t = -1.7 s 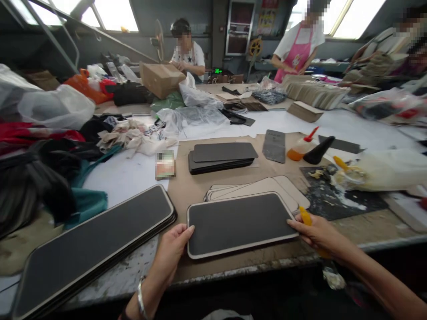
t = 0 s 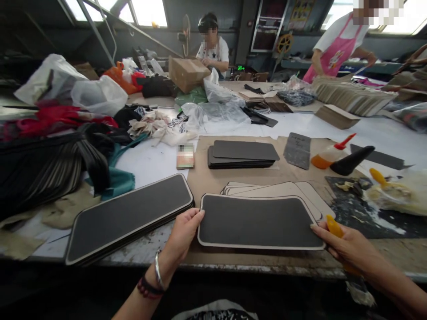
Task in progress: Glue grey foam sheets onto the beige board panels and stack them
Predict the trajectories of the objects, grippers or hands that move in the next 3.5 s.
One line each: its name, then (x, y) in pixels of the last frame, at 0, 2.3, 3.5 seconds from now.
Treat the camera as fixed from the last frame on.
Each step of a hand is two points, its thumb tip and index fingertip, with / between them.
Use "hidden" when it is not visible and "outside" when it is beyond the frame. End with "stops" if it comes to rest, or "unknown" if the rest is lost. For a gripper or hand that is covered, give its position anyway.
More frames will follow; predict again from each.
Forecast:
beige board faced with grey foam: (258, 222) (137, 204) (137, 204)
yellow-handled glue brush: hidden (310, 201) (314, 190)

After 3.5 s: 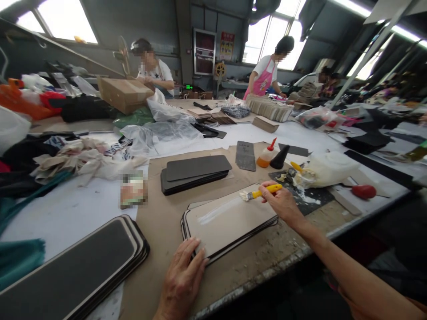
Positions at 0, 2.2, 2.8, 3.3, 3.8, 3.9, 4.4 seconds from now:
yellow-handled glue brush: (260, 192) (311, 173) (295, 185) (272, 204) (226, 207) (240, 200) (273, 204)
right hand: (260, 187)/(261, 190) (307, 174)/(305, 174) unknown

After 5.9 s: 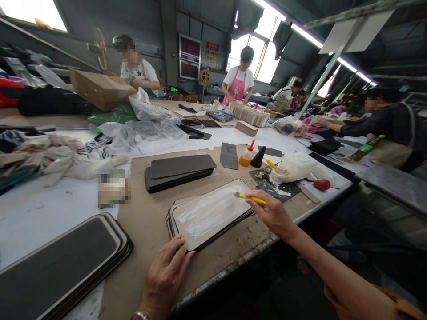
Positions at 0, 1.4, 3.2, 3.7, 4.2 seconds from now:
yellow-handled glue brush: (252, 199) (260, 192) hidden hidden hidden
grey foam sheet: (183, 165) (183, 165) (183, 165) (186, 164) (182, 139)
left hand: (186, 254)/(188, 248) (186, 255)/(189, 249) (169, 173)/(169, 177) (170, 173)/(167, 179) (158, 147)/(158, 150)
right hand: (248, 203)/(244, 199) (262, 190)/(259, 190) unknown

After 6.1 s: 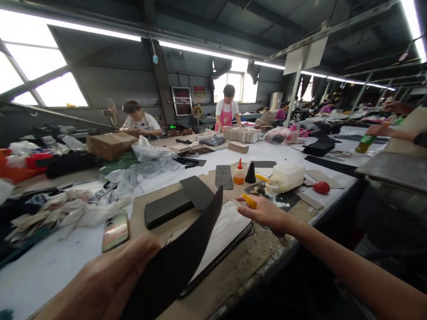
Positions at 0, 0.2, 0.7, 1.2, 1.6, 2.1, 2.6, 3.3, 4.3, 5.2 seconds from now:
yellow-handled glue brush: (264, 216) (279, 242) (289, 265) (269, 229) (247, 207) (246, 208) (250, 207) (249, 215) (263, 240) (262, 234)
beige board panel: (222, 233) (222, 233) (222, 233) (222, 233) (222, 233) (222, 233) (222, 233) (202, 246) (200, 249) (197, 243)
grey foam sheet: (183, 258) (199, 275) (229, 306) (214, 279) (213, 241) (212, 240) (215, 237) (204, 247) (203, 251) (202, 245)
right hand: (236, 206)/(236, 201) (249, 228)/(248, 229) (262, 251)/(273, 260) (245, 223)/(256, 230) (234, 206)/(239, 207) (234, 206)/(239, 209) (238, 207)/(243, 208) (236, 217)/(243, 220) (241, 229)/(251, 240) (239, 226)/(249, 233)

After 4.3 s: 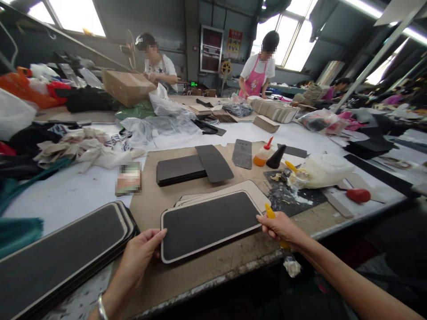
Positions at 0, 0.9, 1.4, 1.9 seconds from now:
yellow-handled glue brush: (280, 234) (283, 230) (279, 230) (270, 220)
beige board panel: (211, 225) (209, 219) (195, 227) (195, 235)
grey foam sheet: (211, 224) (211, 219) (200, 223) (199, 232)
left hand: (170, 229)/(167, 239) (163, 229)/(164, 231) (139, 245)/(144, 246) (150, 245)/(154, 253)
right hand: (255, 215)/(265, 229) (257, 213)/(265, 222) (251, 217)/(259, 223) (245, 213)/(257, 223)

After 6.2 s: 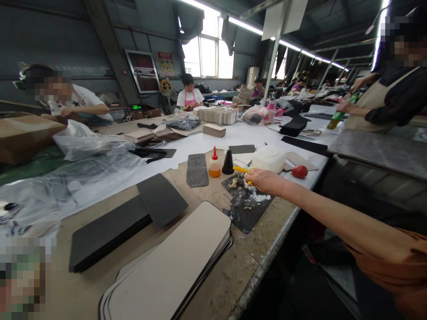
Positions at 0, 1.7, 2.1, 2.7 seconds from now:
yellow-handled glue brush: (252, 178) hidden (187, 260) (174, 248)

